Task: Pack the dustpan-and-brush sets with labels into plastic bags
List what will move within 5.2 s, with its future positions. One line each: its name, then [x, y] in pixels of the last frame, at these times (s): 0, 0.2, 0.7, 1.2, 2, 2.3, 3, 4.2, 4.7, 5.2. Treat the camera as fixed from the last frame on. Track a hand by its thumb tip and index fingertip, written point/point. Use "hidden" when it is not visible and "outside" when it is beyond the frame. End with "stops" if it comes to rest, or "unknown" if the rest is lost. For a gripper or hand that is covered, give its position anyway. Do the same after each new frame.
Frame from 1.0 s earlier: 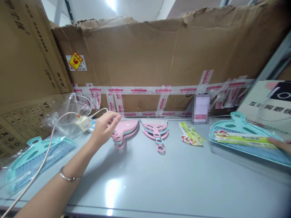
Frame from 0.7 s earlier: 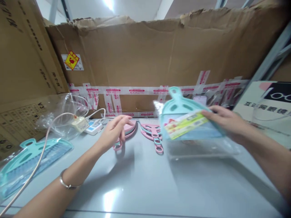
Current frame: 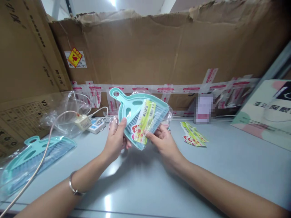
teal dustpan: [139, 115] [140, 118] [138, 123] [142, 131] [142, 127] [145, 120] [152, 113] [154, 116] [139, 125] [142, 127]
teal hand brush: [141, 117] [143, 120] [140, 123] [143, 127] [145, 125] [148, 120] [153, 114] [153, 117] [142, 123] [144, 126]
yellow-green paper label: [145, 122] [146, 123] [153, 122] [153, 121] [163, 116] [170, 114] [173, 117] [161, 126] [159, 128] [158, 128]
clear plastic bag: [141, 118] [142, 120] [135, 121] [142, 131] [134, 131] [139, 116] [143, 112] [146, 113] [67, 94] [40, 98]
left hand: [126, 117]/[125, 124] [118, 113]/[121, 128] [115, 108]/[119, 113] [127, 121]/[127, 123] [119, 116]/[121, 120] [127, 131]/[128, 133] [134, 127]/[132, 135] [134, 126]/[133, 133] [54, 91]/[57, 92] [71, 99]/[64, 107]
right hand: [144, 130]/[148, 126] [144, 133]/[146, 130] [151, 131]/[149, 131] [155, 129]/[160, 124] [162, 123]/[167, 127] [164, 121]/[169, 122] [165, 122]/[172, 121] [156, 130]/[163, 123] [157, 135]/[160, 129] [158, 135]/[157, 127]

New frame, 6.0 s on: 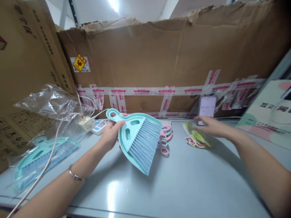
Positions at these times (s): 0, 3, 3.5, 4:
teal dustpan: [135, 140] [127, 143] [134, 142] [134, 142]
teal hand brush: [139, 137] [160, 129] stops
left hand: [126, 121]/[127, 116] [125, 114]/[133, 110] [131, 110]/[140, 107] [133, 111]/[135, 102]

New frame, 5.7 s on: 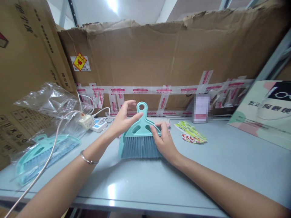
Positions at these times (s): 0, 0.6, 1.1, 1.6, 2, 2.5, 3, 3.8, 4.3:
teal dustpan: [139, 137] [147, 142] [146, 139] [143, 133] [142, 132] [141, 126] [143, 123] [139, 119] [152, 125]
teal hand brush: [141, 134] [147, 139] [146, 136] [143, 131] [142, 130] [141, 124] [143, 122] [141, 118] [153, 123]
yellow-green paper label: [191, 131] [191, 131] [191, 131] [190, 130] [193, 121] [199, 101] [150, 130] [146, 122] [160, 127]
left hand: [142, 114]/[136, 104] [143, 130]/[145, 131] [141, 126]/[143, 129] [137, 122]/[139, 122] [136, 122]/[138, 121] [133, 117]/[132, 119] [135, 117]/[133, 120] [140, 124]/[132, 117] [113, 103]/[106, 100]
right hand: [152, 126]/[153, 128] [146, 122]/[147, 127] [144, 119]/[146, 125] [188, 136]/[198, 133] unknown

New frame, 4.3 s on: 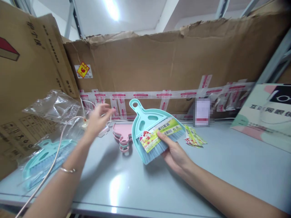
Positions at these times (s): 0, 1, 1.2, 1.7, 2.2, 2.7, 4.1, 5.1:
teal dustpan: [152, 130] [146, 142] [149, 140] [152, 140] [160, 127] [161, 128] [148, 132] [149, 124]
teal hand brush: [154, 128] [149, 138] [152, 137] [154, 139] [161, 126] [161, 127] [147, 131] [148, 123]
yellow-green paper label: [160, 133] [159, 142] [161, 139] [159, 137] [168, 131] [166, 133] [147, 135] [147, 126]
clear plastic bag: [54, 109] [130, 109] [138, 109] [146, 112] [148, 111] [143, 112] [146, 125] [147, 125]
left hand: [115, 109]/[109, 106] [119, 111]/[120, 112] [120, 108]/[122, 109] [143, 123]/[143, 125] [123, 120]/[122, 120] [136, 126]/[137, 126] [140, 134]/[137, 130] [139, 137]/[136, 130]
right hand: [157, 131]/[157, 127] [156, 138]/[153, 132] [157, 137]/[154, 132] [155, 136]/[154, 134] [163, 130]/[163, 125] [162, 132]/[163, 126] [157, 131]/[159, 135] [161, 140]/[156, 131]

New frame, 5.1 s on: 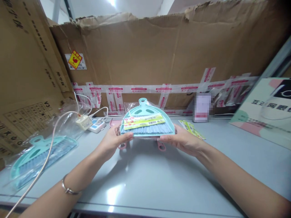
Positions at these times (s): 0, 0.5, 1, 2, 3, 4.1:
teal hand brush: [146, 119] [145, 112] [145, 120] [146, 120] [145, 120] [147, 116]
clear plastic bag: [145, 121] [143, 121] [145, 130] [145, 130] [146, 131] [143, 121]
left hand: [136, 134]/[133, 126] [129, 125]/[126, 131] [128, 125]/[126, 133] [134, 129]/[124, 119] [132, 140]/[133, 121] [135, 130]/[123, 114]
right hand: [159, 137]/[154, 128] [155, 130]/[154, 140] [165, 138]/[160, 114] [156, 134]/[162, 125] [162, 126]/[165, 119] [163, 125]/[163, 117]

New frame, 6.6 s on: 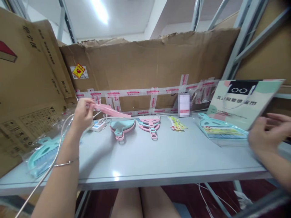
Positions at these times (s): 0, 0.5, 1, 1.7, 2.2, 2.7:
pink dustpan: [110, 111] [154, 164] [143, 137] [140, 136] [133, 141] [138, 136]
pink hand brush: [149, 122] hidden hidden hidden [153, 130] [138, 134]
left hand: [94, 105]/[95, 104] [133, 114]/[132, 114] [136, 131]/[136, 125] [132, 130]/[134, 125] [132, 127]/[137, 122] [137, 123]/[138, 120]

